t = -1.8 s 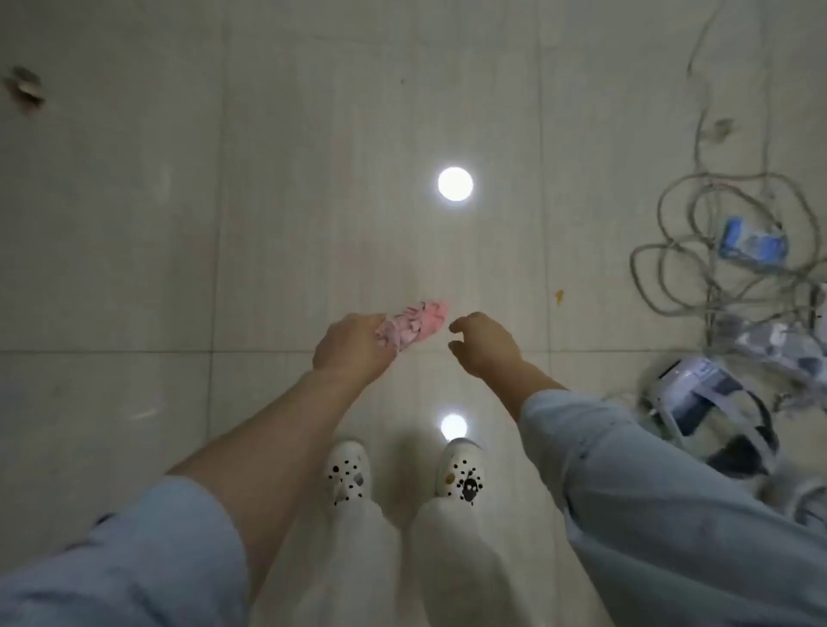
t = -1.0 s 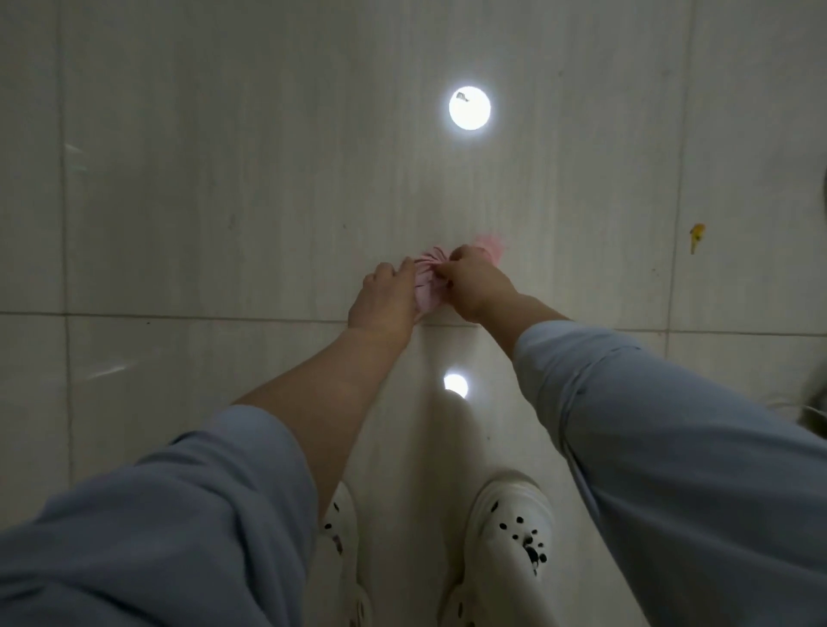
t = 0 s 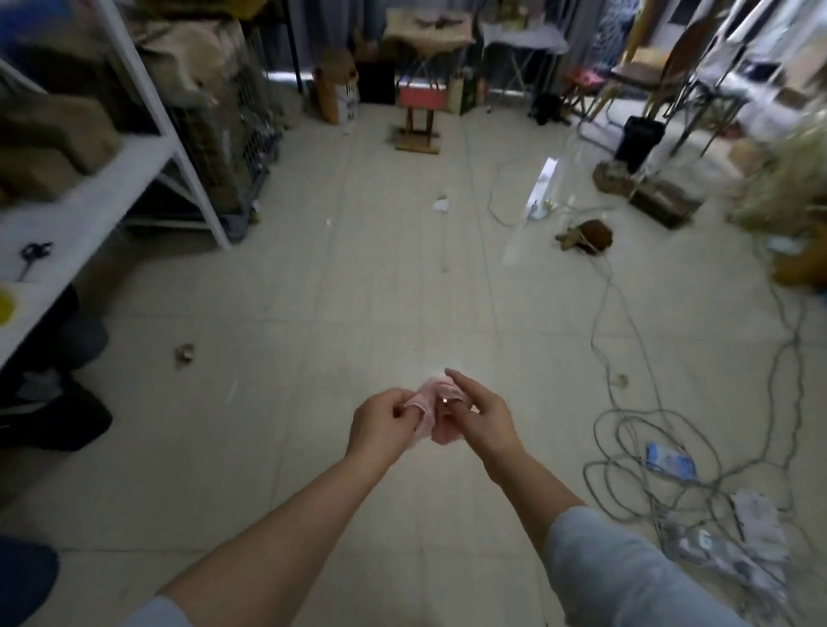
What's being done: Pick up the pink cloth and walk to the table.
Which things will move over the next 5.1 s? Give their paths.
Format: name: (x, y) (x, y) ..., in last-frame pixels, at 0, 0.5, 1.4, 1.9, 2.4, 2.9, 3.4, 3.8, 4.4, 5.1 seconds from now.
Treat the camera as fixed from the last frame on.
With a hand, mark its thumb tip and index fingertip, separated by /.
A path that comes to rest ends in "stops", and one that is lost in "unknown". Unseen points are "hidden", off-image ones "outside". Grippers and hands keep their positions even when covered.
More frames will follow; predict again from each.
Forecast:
pink cloth: (437, 407) (435, 262) (439, 72) (443, 16) outside outside outside outside outside outside
left hand: (421, 402)/(425, 408) (448, 282)/(456, 279) (439, 65)/(437, 70) (442, 9)/(442, 9) outside outside outside outside outside outside
right hand: (450, 399)/(443, 373) (433, 287)/(422, 273) (445, 70)/(445, 65) (444, 18)/(447, 4) outside outside outside outside outside outside

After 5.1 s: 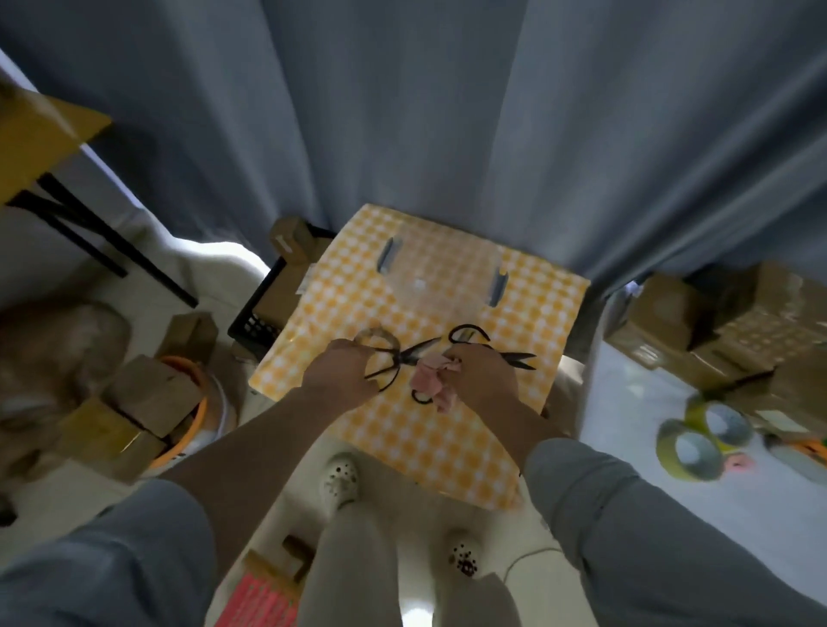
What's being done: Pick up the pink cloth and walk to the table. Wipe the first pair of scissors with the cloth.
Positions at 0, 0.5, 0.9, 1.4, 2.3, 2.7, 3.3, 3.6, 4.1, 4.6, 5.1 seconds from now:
pink cloth: (433, 379) (417, 336) (417, 342) (391, 420) (406, 387) (400, 400) (391, 417) (379, 426) (369, 422) (378, 428) (381, 432)
large scissors with one wrapped handle: (394, 357) (394, 357) (394, 357) (394, 357) (395, 366) (385, 378) (358, 401) (363, 400) (369, 373) (370, 381) (375, 384)
left hand: (376, 379)/(372, 342) (399, 331)/(409, 305) (390, 315)/(397, 310) (348, 387)/(355, 372) (371, 381)/(393, 358) (360, 387)/(373, 376) (338, 395)/(331, 406) (346, 391)/(340, 397) (344, 378)/(352, 372) (345, 374)/(340, 356) (348, 399)/(351, 406)
right hand: (449, 365)/(443, 367) (429, 328)/(426, 322) (423, 337)/(425, 330) (404, 416)/(399, 421) (416, 380)/(416, 380) (412, 396)/(410, 399) (407, 416)/(405, 403) (379, 408)/(386, 414) (360, 403)/(376, 390) (375, 398)/(372, 405) (380, 401)/(373, 409)

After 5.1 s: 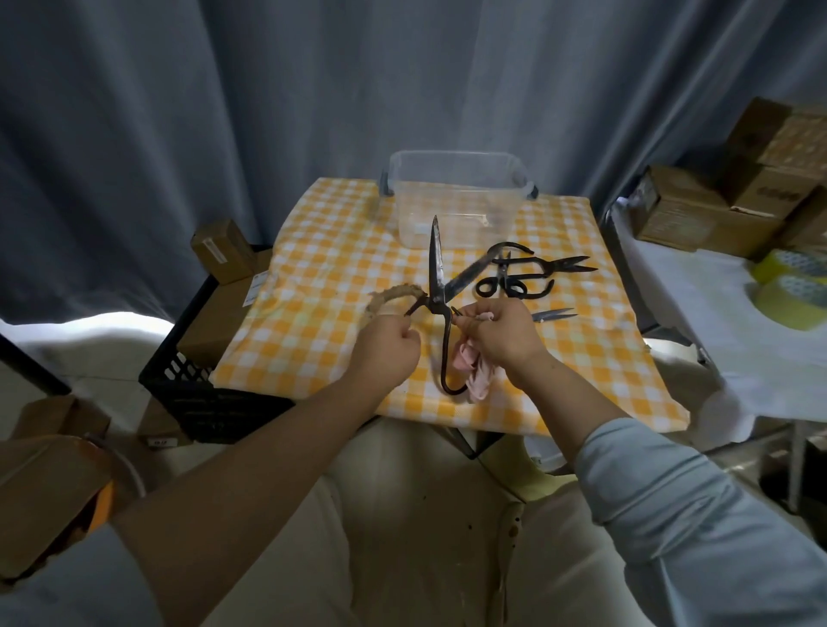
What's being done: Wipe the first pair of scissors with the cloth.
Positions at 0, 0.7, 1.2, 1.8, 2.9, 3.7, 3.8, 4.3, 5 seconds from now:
pink cloth: (476, 363) (462, 387) (478, 400) (424, 343) (426, 344) (440, 346) (443, 341) (437, 369) (428, 348)
large scissors with one wrapped handle: (437, 305) (425, 325) (407, 335) (398, 340) (404, 330) (408, 332) (407, 331) (413, 336) (416, 334)
left hand: (409, 328)/(412, 344) (413, 329)/(408, 320) (414, 339)/(394, 333) (407, 358)/(393, 343) (413, 353)/(409, 331) (419, 350)/(415, 335) (420, 348)/(412, 331) (419, 355)/(411, 336) (420, 351)/(405, 329)
right hand: (458, 317)/(455, 326) (446, 347)/(442, 351) (451, 368)/(456, 362) (418, 362)/(408, 311) (412, 337)/(417, 336) (420, 335)/(416, 327) (417, 339)/(413, 325) (427, 346)/(418, 336) (436, 351)/(429, 348)

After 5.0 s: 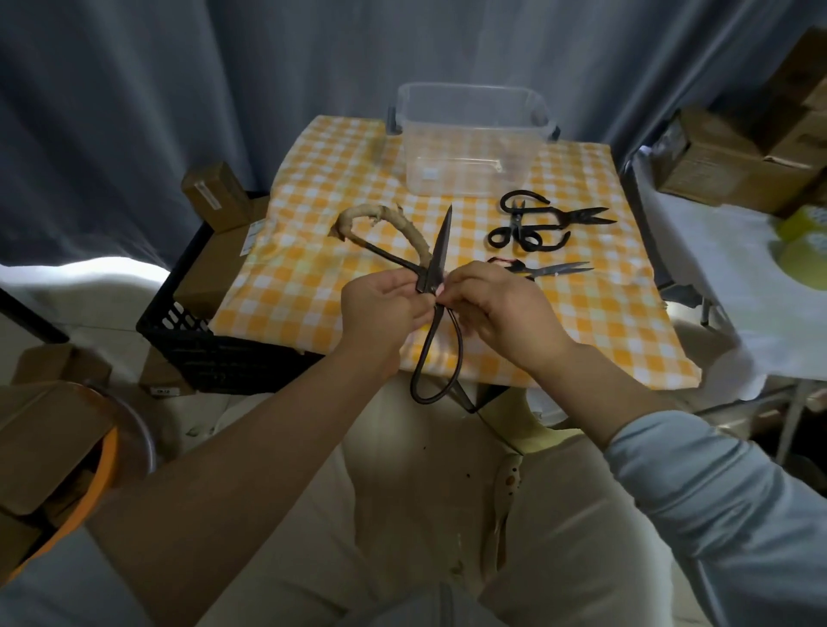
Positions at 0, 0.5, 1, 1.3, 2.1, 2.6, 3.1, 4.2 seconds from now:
pink cloth: (441, 296) (442, 309) (443, 321) (444, 319) (436, 276) (432, 281) (419, 273) (451, 284)
large scissors with one wrapped handle: (428, 282) (423, 281) (415, 280) (416, 283) (423, 267) (421, 278) (410, 276) (424, 284)
left hand: (432, 299)/(416, 277) (429, 302)/(420, 279) (418, 305)/(425, 282) (417, 306)/(422, 285) (423, 286)/(408, 268) (420, 295)/(407, 279) (412, 296)/(398, 278) (425, 299)/(420, 282)
right hand: (449, 299)/(441, 296) (434, 287)/(424, 282) (428, 281)/(429, 271) (440, 287)/(436, 278) (427, 286)/(429, 274) (430, 266)/(433, 271) (417, 280)/(417, 275) (447, 250)/(452, 259)

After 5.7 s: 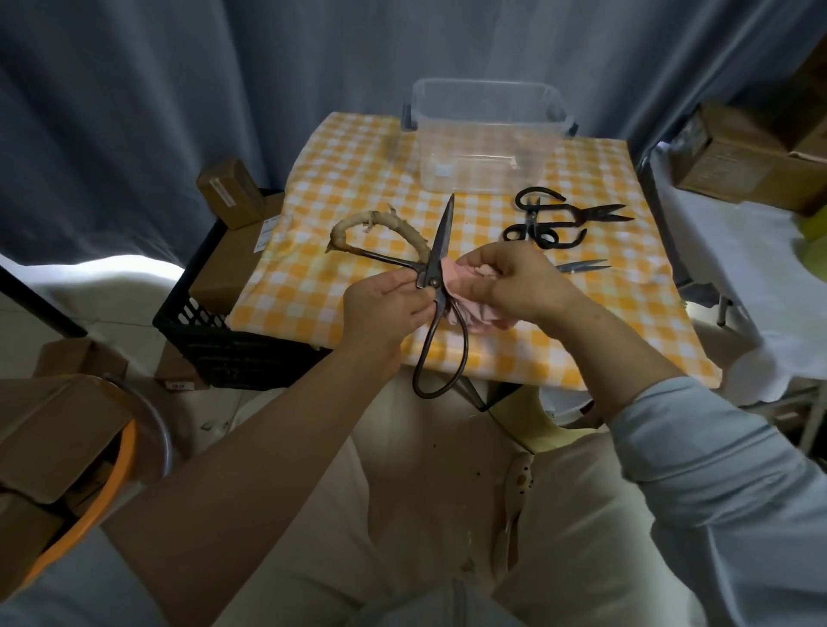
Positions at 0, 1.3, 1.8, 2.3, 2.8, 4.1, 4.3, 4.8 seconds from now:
pink cloth: (470, 295) (497, 315) (488, 324) (445, 293) (438, 275) (389, 252) (407, 258) (434, 275)
large scissors with one wrapped handle: (432, 275) (444, 285) (442, 297) (433, 282) (429, 275) (383, 251) stops
left hand: (433, 295)/(422, 278) (443, 301)/(431, 280) (446, 315)/(439, 296) (439, 295)/(418, 280) (433, 293)/(421, 275) (387, 266)/(379, 248) (377, 263)/(367, 242) (377, 257)/(369, 240)
right hand: (452, 281)/(454, 278) (467, 295)/(465, 299) (469, 311)/(475, 317) (454, 302)/(450, 296) (444, 279)/(442, 268) (387, 246)/(393, 245) (407, 261)/(399, 266) (423, 277)/(405, 242)

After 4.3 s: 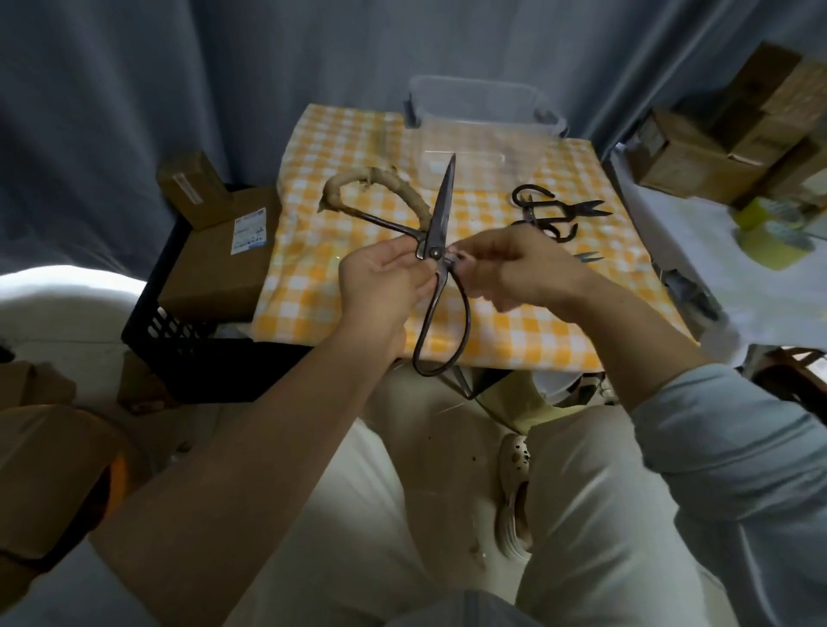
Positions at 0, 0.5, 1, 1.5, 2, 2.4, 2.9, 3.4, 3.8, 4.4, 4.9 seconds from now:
pink cloth: (459, 259) (487, 274) (476, 287) (466, 282) (482, 301) (497, 303) (512, 318) (530, 321) (531, 322) (530, 325) (541, 317)
large scissors with one wrapped handle: (433, 248) (433, 246) (434, 238) (424, 237) (437, 261) (450, 267) (468, 276) (488, 281) stops
left hand: (432, 265)/(411, 243) (433, 259)/(416, 242) (432, 253)/(423, 233) (426, 252)/(406, 237) (445, 273)/(415, 261) (458, 281)/(432, 270) (467, 291)/(452, 278) (485, 297)/(484, 284) (486, 300)/(480, 285) (488, 301)/(485, 286) (492, 296)/(479, 283)
right hand: (461, 262)/(449, 267) (478, 277)/(453, 243) (456, 257)/(443, 260) (447, 249)/(437, 262) (457, 272)/(447, 274) (474, 278)/(467, 286) (499, 305)/(483, 298) (516, 308)/(498, 295) (511, 303)/(496, 293) (514, 310)/(497, 298) (512, 298)/(518, 305)

